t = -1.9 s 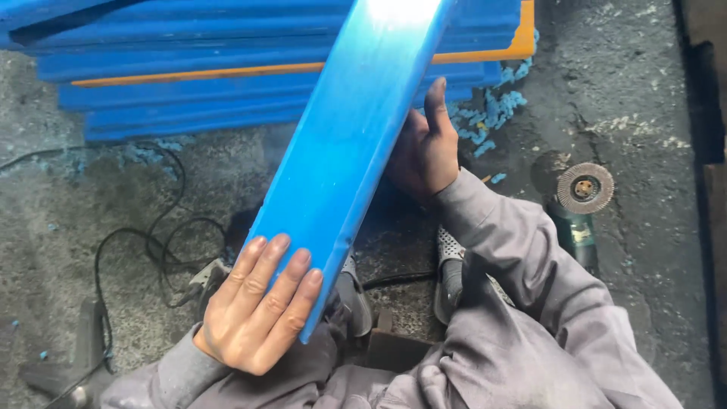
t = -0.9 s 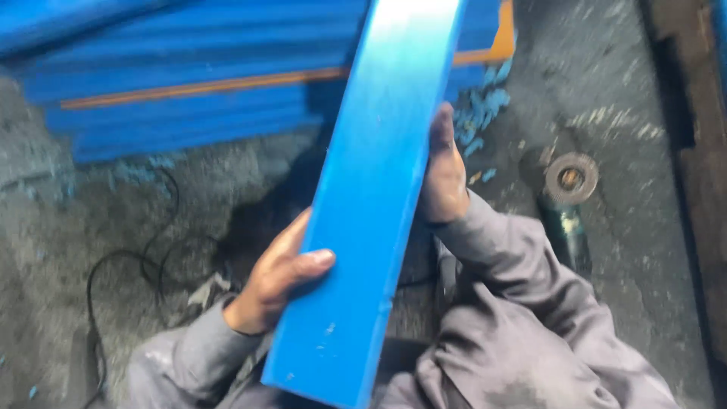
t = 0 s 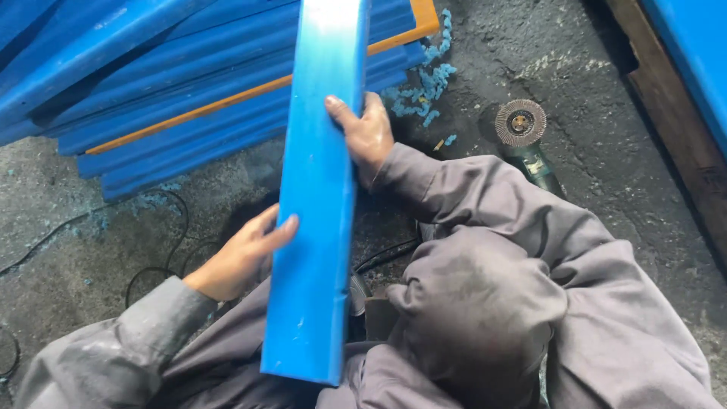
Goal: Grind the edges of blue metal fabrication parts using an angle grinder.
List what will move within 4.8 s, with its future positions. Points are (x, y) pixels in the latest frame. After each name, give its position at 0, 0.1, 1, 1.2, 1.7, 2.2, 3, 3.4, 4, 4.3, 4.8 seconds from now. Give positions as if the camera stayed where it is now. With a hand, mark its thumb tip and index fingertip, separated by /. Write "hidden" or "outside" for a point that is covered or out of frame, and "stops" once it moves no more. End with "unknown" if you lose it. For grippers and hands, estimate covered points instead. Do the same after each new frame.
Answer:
long narrow blue metal panel: (320, 148) (317, 152) (313, 159) (318, 160) (323, 154) (319, 140) (351, 191) (329, 179) (261, 129) (287, 136) (318, 154)
green angle grinder with flap disc: (529, 157) (529, 157) (529, 157) (529, 157) (529, 157) (529, 157) (529, 157) (616, 213) (546, 213) (518, 196) (494, 177)
left hand: (292, 220)/(308, 206) (294, 190)/(307, 193) (271, 202)/(292, 209) (279, 201)/(299, 210) (291, 211)/(291, 201) (345, 215)/(300, 131) (384, 156)/(348, 64) (344, 218)/(333, 99) (216, 238)/(225, 138) (214, 240)/(230, 154) (255, 217)/(274, 158)
right hand: (329, 99)/(340, 99) (328, 108)/(339, 105) (353, 143)/(350, 140) (351, 140)/(348, 141) (385, 60)/(371, 70) (363, 72)/(353, 84) (499, 197)/(497, 192) (601, 239)/(622, 233) (541, 247)/(579, 223) (516, 232)/(555, 208) (503, 220)/(544, 190)

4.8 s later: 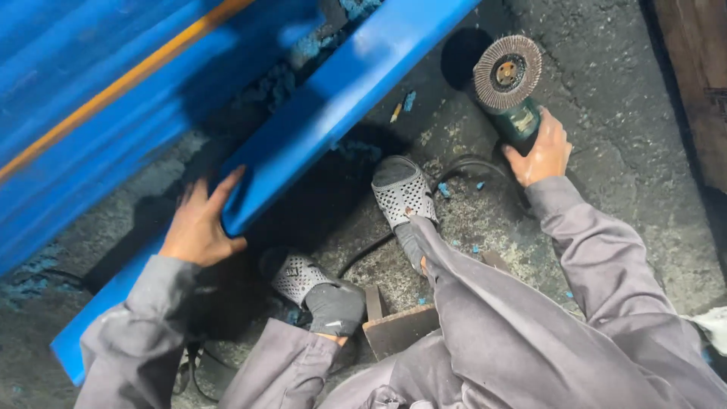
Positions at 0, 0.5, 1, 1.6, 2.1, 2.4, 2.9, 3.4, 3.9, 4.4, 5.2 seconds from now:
long narrow blue metal panel: (290, 142) (267, 128) (280, 133) (288, 133) (271, 134) hidden outside (220, 362) (228, 187) (283, 157) (265, 197)
green angle grinder with flap disc: (517, 114) (510, 127) (511, 128) (516, 127) (534, 120) (519, 132) (596, 215) (557, 183) (525, 157) (554, 136) (561, 205)
left hand: (243, 241)/(240, 166) (266, 175)/(239, 139) (260, 184)/(230, 118) (259, 189)/(239, 114) (254, 209)/(186, 84) unknown
right hand: (504, 150)/(543, 106) (506, 152)/(546, 118) (501, 157)/(541, 126) (496, 154)/(537, 127) (495, 141)/(537, 115) (488, 150)/(525, 117) (430, 150)/(454, 110) (322, 161)/(314, 118) (463, 134)/(485, 92) (534, 153)/(584, 117) (563, 221)/(553, 156)

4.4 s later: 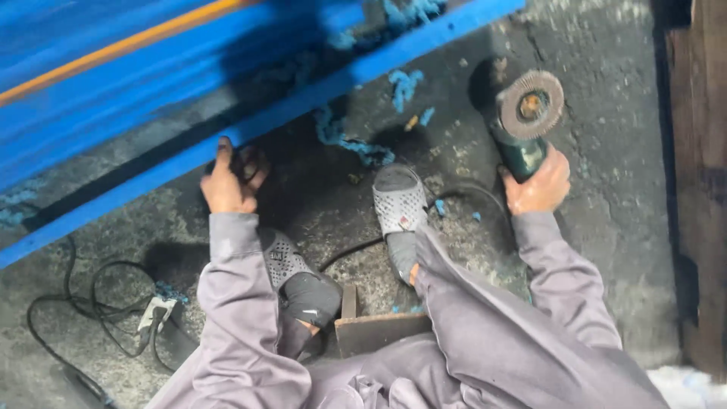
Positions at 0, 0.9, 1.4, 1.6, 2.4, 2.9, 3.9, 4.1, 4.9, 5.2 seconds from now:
long narrow blue metal panel: (267, 119) (244, 148) (244, 148) (244, 148) (244, 148) (241, 125) (286, 124) (298, 135) (299, 151) (298, 150)
green angle grinder with flap disc: (523, 145) (555, 160) (580, 182) (574, 149) (586, 182) (574, 174) (528, 169) (528, 152) (429, 164) (525, 131)
left hand: (223, 141)/(235, 144) (503, 271)/(483, 219) (556, 246)/(567, 164) (520, 236)/(532, 207) (528, 259)/(516, 216) (310, 138)/(284, 96) (273, 157)/(253, 116) (277, 172)/(275, 133) (279, 173)/(275, 158) (280, 174)/(272, 162)
right hand: (503, 167)/(550, 142) (518, 218)/(518, 161) unknown

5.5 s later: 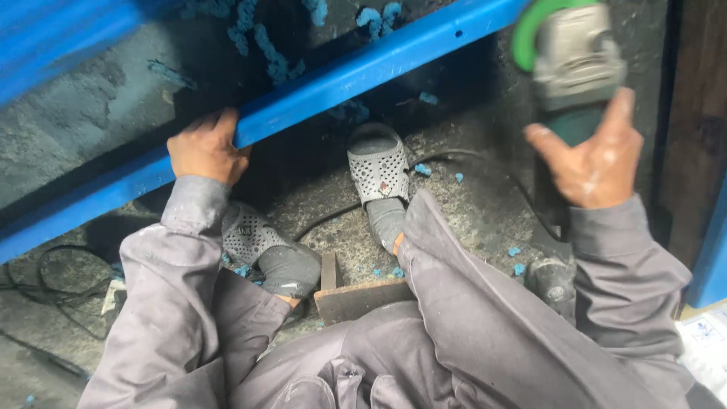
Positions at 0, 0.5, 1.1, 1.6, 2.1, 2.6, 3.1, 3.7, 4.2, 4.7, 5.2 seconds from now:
long narrow blue metal panel: (261, 119) (267, 119) (266, 117) (268, 114) (270, 115) (235, 128) (265, 100) (236, 115) (237, 99) (217, 116) (217, 97)
green angle grinder with flap disc: (574, 102) (538, 98) (546, 87) (551, 90) (630, 117) (587, 168) (631, 63) (443, 59) (247, 173) (359, 91) (384, 39)
left hand: (245, 148)/(233, 128) (244, 138)/(235, 123) (245, 138)/(234, 121) (246, 136)/(235, 117) (241, 141)/(228, 109) (224, 160)/(192, 155) (250, 134)/(224, 113) (201, 167)/(174, 156) (204, 157)/(189, 145) (194, 155)/(183, 145) (196, 152)/(169, 148)
right hand: (534, 133)/(593, 100) (503, 129)/(561, 87) (515, 119)/(574, 75) (519, 121)/(579, 78) (591, 136)/(656, 115) (549, 188)/(594, 168) (584, 108)/(661, 62) (422, 98)/(469, 52) (255, 201)/(248, 144) (354, 130)/(373, 81) (374, 88)/(389, 20)

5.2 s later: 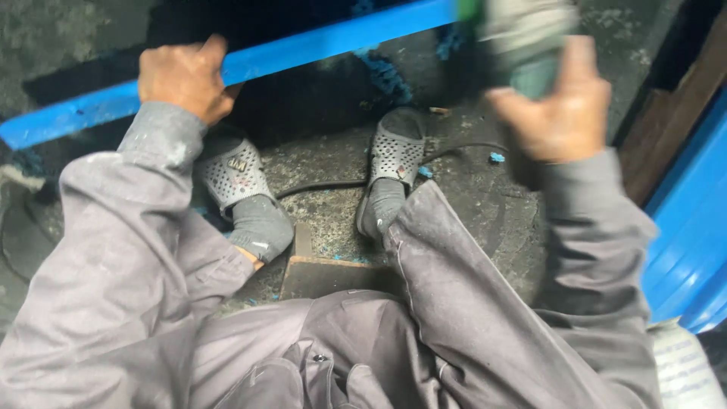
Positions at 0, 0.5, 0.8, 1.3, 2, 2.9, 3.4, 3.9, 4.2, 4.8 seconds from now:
long narrow blue metal panel: (335, 40) (330, 28) (333, 25) outside (364, 33) (335, 43) (324, 47) (241, 113) (245, 116) (253, 86)
green angle grinder with flap disc: (532, 59) (586, 36) (683, 63) (682, 65) (509, 101) (252, 140) (153, 179) (128, 195) (133, 196) (253, 139)
left hand: (234, 85)/(211, 68) (222, 77)/(192, 68) (220, 75)/(189, 58) (175, 68)/(162, 6) (138, 114)/(99, 94) unknown
right hand: (498, 93)/(544, 47) (551, 71)/(605, 24) (679, 96)/(709, 78) (656, 94)/(653, 64) (479, 144)/(520, 102) (260, 173)/(252, 119) (173, 208)/(149, 161) (155, 224)/(126, 179) (154, 223)/(127, 179) (260, 172)/(259, 121)

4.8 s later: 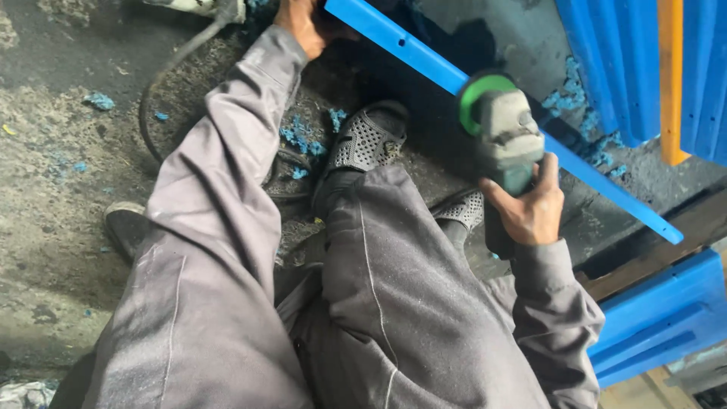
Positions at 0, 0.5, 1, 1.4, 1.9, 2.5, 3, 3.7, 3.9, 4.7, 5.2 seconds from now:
long narrow blue metal panel: (500, 111) (525, 118) (525, 117) (524, 123) (533, 142) (558, 163) (577, 103) (597, 153) (561, 151) hidden hidden
green angle grinder with flap disc: (509, 159) (533, 175) (497, 154) (441, 102) (491, 142) (596, 280) (668, 353) (569, 310) (568, 306) (533, 285) (547, 286)
left hand: (357, 33)/(352, 2) (364, 1)/outside (363, 11)/outside (364, 21)/outside (367, 33)/outside (389, 1)/outside (496, 76)/(521, 42) (562, 166)/(568, 125) (522, 151)/(549, 116) unknown
right hand: (484, 180)/(529, 156) (504, 188)/(547, 170) (467, 175)/(514, 144) (414, 129)/(464, 92) (466, 164)/(514, 138) (572, 287)/(602, 298) (642, 350)/(669, 353) (557, 312)/(568, 312) (559, 309)/(565, 306) (531, 288)/(533, 289) (540, 289)/(545, 287)

